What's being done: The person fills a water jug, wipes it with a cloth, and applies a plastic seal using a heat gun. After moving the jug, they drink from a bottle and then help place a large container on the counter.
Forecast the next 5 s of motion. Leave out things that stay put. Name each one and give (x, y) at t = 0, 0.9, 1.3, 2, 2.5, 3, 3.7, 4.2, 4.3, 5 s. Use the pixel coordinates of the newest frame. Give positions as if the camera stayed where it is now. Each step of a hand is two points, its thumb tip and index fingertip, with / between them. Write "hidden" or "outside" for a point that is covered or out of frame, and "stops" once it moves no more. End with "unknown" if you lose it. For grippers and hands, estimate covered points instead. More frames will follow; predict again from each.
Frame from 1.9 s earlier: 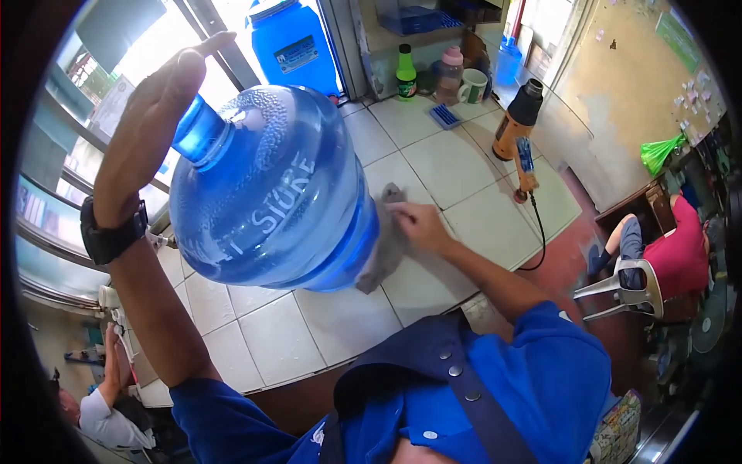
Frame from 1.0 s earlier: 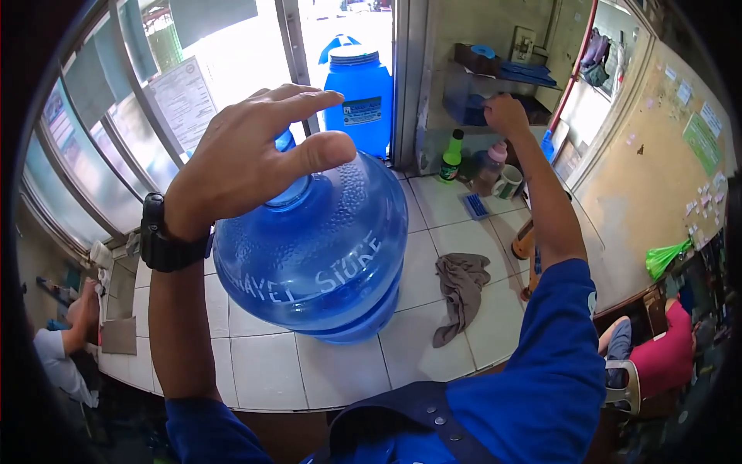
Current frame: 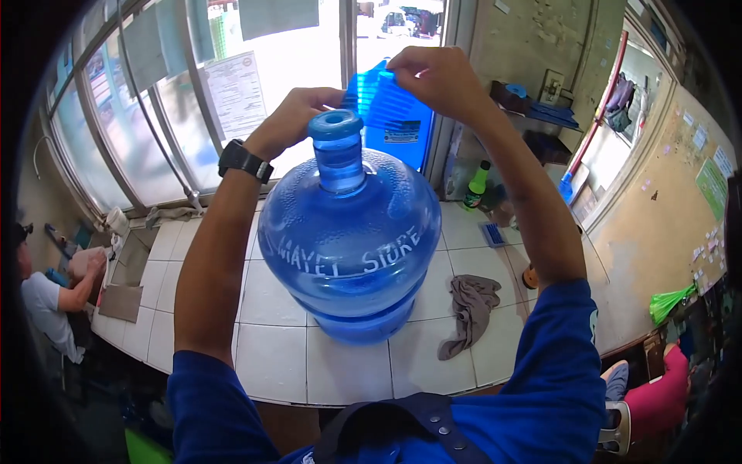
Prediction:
large clear blue water jug: (350, 238) (350, 238) (350, 238) (355, 239) (350, 257) (348, 285) stops
blue printed plastic seal: (377, 96) (320, 88) (330, 97) (337, 138) (331, 156) (326, 194) (323, 192) (324, 196) (327, 205) (322, 202)
orange and black heat gun: (531, 276) (531, 276) (531, 276) (531, 276) (549, 260) (569, 220) (538, 72) (522, 82) (513, 73) (539, 160)
left hand: (348, 111)/(353, 97) (302, 92)/(309, 116) (329, 140)/(323, 133) (359, 145)/(361, 113) (358, 164)/(362, 157) (361, 222)/(355, 173) (358, 223)/(353, 177) (335, 216)/(353, 168) (282, 180)/(352, 165) (226, 137)/(341, 154)
right hand: (401, 71)/(395, 64) (338, 93)/(342, 114) (355, 135)/(357, 134) (487, 186)/(490, 165) (559, 274)/(548, 281) (557, 248)/(555, 255) (585, 127)/(618, 75) (570, 140)/(606, 85) (570, 135)/(610, 78) (615, 223)/(657, 209)

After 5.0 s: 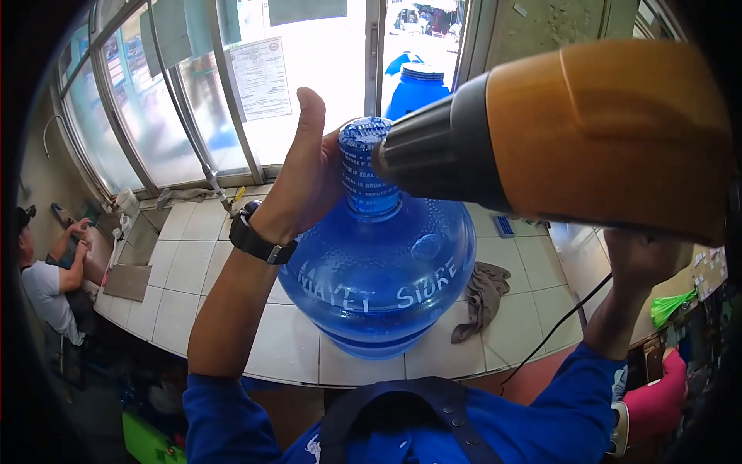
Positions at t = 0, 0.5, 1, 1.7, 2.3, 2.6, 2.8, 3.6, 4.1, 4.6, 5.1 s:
large clear blue water jug: (376, 258) (384, 265) (378, 238) (371, 219) (407, 257) (398, 262) (395, 264) (375, 240) (387, 244) (383, 247) (376, 247)
blue printed plastic seal: (368, 166) (379, 168) (389, 182) (389, 182) (389, 182) (389, 182) (389, 182) (389, 182) (382, 156) (382, 156) (371, 154)
orange and black heat gun: (556, 139) (563, 185) (499, 140) (502, 128) (541, 158) (516, 162) (505, 139) (508, 142) (562, 250) (563, 241) (563, 241)
left hand: (294, 92)/(385, 126) (390, 153)/(374, 138) (427, 269)/(341, 173) (308, 97)/(342, 105) (285, 109)/(410, 149) (353, 346)/(351, 235) (425, 343)/(421, 276) (293, 231)/(307, 162) (390, 189)/(388, 136) (392, 206)/(392, 142) (385, 206)/(389, 136)
right hand: (620, 194)/(654, 180) (561, 209)/(597, 194) (506, 185)/(535, 168) (479, 165)/(508, 151) (520, 198)/(542, 185) (502, 198)/(524, 179) (493, 175)/(515, 156) (496, 180)/(511, 166) (557, 266)/(534, 280) (593, 235)/(594, 241) (531, 138)/(529, 132)

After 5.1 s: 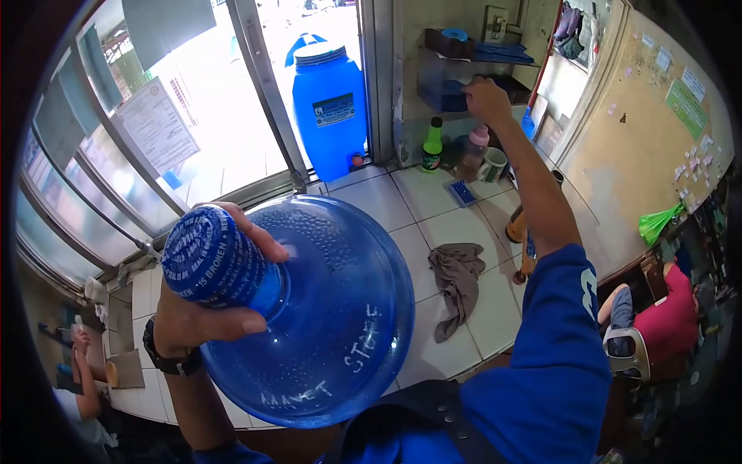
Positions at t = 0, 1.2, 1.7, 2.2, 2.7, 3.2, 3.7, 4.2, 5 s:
blue printed plastic seal: hidden (299, 126) (176, 165) (160, 165) (151, 185) (143, 181) (157, 176) (139, 172) (229, 238)
left hand: (259, 331)/(241, 208) (235, 185)/(238, 163) (152, 218)/(177, 227) (142, 251)/(186, 236) (158, 277)/(181, 246) (159, 263)/(177, 244) (139, 252)/(164, 233) (135, 248)/(150, 225) (224, 315)/(214, 253)
right hand: (469, 93)/(465, 86) (337, 96)/(328, 78) (176, 180)/(211, 175) (178, 200)/(203, 198) (196, 219)/(213, 216) (181, 197)/(194, 210) (179, 192)/(190, 207) (173, 205)/(182, 210) (269, 291)/(236, 238)

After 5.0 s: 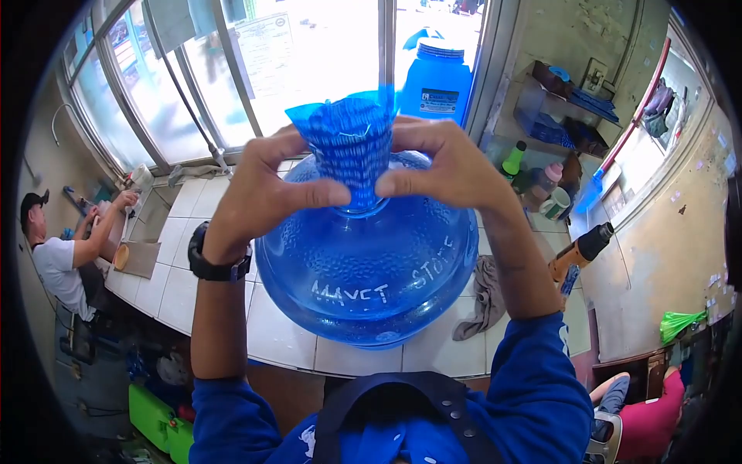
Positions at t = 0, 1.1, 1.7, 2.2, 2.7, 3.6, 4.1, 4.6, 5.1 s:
large clear blue water jug: (366, 249) (365, 253) (365, 253) (360, 254) (365, 260) (363, 224) (345, 196) (335, 256) (339, 270)
blue printed plastic seal: (349, 145) (360, 144) (360, 145) (360, 155) (357, 155) (299, 192) stops
orange and black heat gun: (579, 254) (586, 229) (595, 45) (575, 29) (595, 148) (517, 134) (509, 120) (545, 181) (493, 171)
left hand: (341, 184)/(340, 145) (383, 173)/(386, 109) (384, 177)/(384, 110) (264, 93)/(381, 104) (247, 78)/(371, 103) (376, 285)/(306, 148) (237, 95)/(328, 91) (245, 75)/(343, 154) (204, 305)/(230, 253)
right hand: (382, 186)/(363, 143) (572, 252)/(573, 253) (632, 127)/(668, 83) (633, 120)/(680, 66) (613, 200)/(675, 186) (517, 177)/(542, 164) (490, 174)/(527, 160) (525, 230)/(559, 217) (492, 204)/(520, 184)

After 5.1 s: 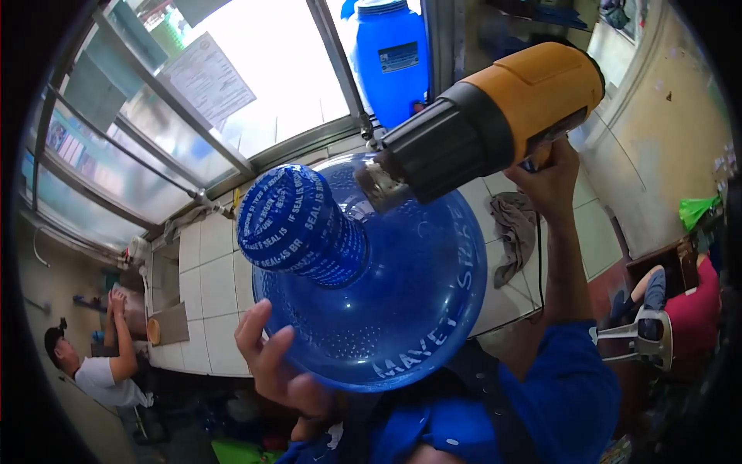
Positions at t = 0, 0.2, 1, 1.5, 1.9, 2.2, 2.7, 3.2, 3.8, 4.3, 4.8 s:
large clear blue water jug: (369, 273) (367, 272) (335, 230) (326, 229) (317, 233) (332, 243) (387, 245) (411, 257) (393, 226) (299, 131) (249, 114)
blue printed plastic seal: (301, 226) (301, 226) (301, 226) (285, 170) (265, 169) (275, 177) (279, 168) stops
orange and black heat gun: (493, 125) (472, 98) (559, 156) (603, 195) (597, 174) stops
metal-framed sliding glass window: (257, 64) (257, 64) (257, 64) (257, 64) (257, 64) (257, 64) (257, 64) (253, 59) (191, 108) (191, 168) (191, 168)
left hand: (264, 382)/(262, 320) (274, 363)/(255, 301) (210, 260)/(198, 175) (303, 199)/(282, 116) (295, 205)/(255, 137) (311, 237)/(322, 150) (283, 91)/(289, 87) (339, 56)/(342, 49) (248, 98)/(252, 89) (229, 250)/(222, 235) (180, 361)/(192, 362)
right hand: (501, 159)/(523, 128) (482, 133)/(502, 105) (563, 185)/(545, 198) (609, 212)/(582, 225) (615, 211)/(620, 214) (516, 265)/(519, 263) (436, 298)/(444, 285) (384, 268)/(399, 252) (343, 275)/(362, 250) (293, 210)/(345, 181) (309, 128)/(333, 111)

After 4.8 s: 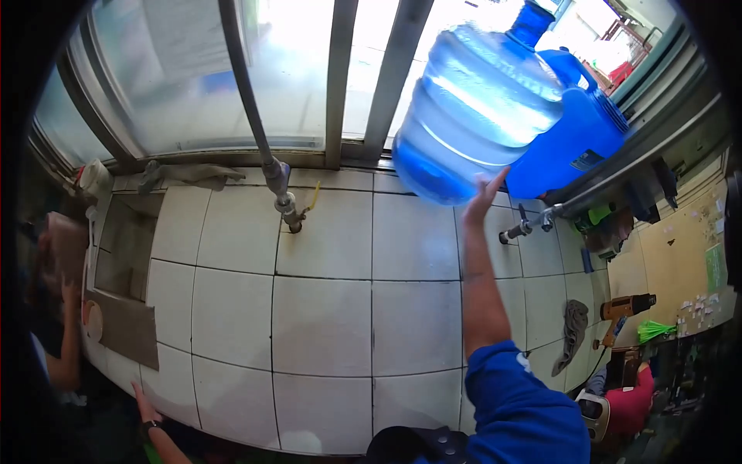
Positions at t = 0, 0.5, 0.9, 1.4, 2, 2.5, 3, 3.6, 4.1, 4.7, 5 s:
large clear blue water jug: (478, 114) (414, 85) (320, 84) (196, 63) stops
metal-framed sliding glass window: (261, 64) (261, 64) (261, 64) (261, 64) (263, 70) (409, 43) (471, 42) stops
left hand: (133, 381)/(147, 379) (136, 377)/(143, 383) (135, 380)/(143, 388) (135, 374)/(139, 382) (137, 373)/(145, 388) (134, 373)/(140, 394) (139, 377)/(145, 395) (237, 417)/(217, 422) (323, 425)/(294, 439) stops
right hand: (485, 169)/(509, 163) (473, 89)/(459, 81) (387, 84)/(377, 83) (394, 135)/(403, 141) (375, 144)/(374, 140) (471, 172)/(468, 157) (439, 372)/(436, 369) (473, 423)/(468, 422) (481, 447)/(465, 450) (476, 446)/(458, 449) (475, 446)/(458, 449)

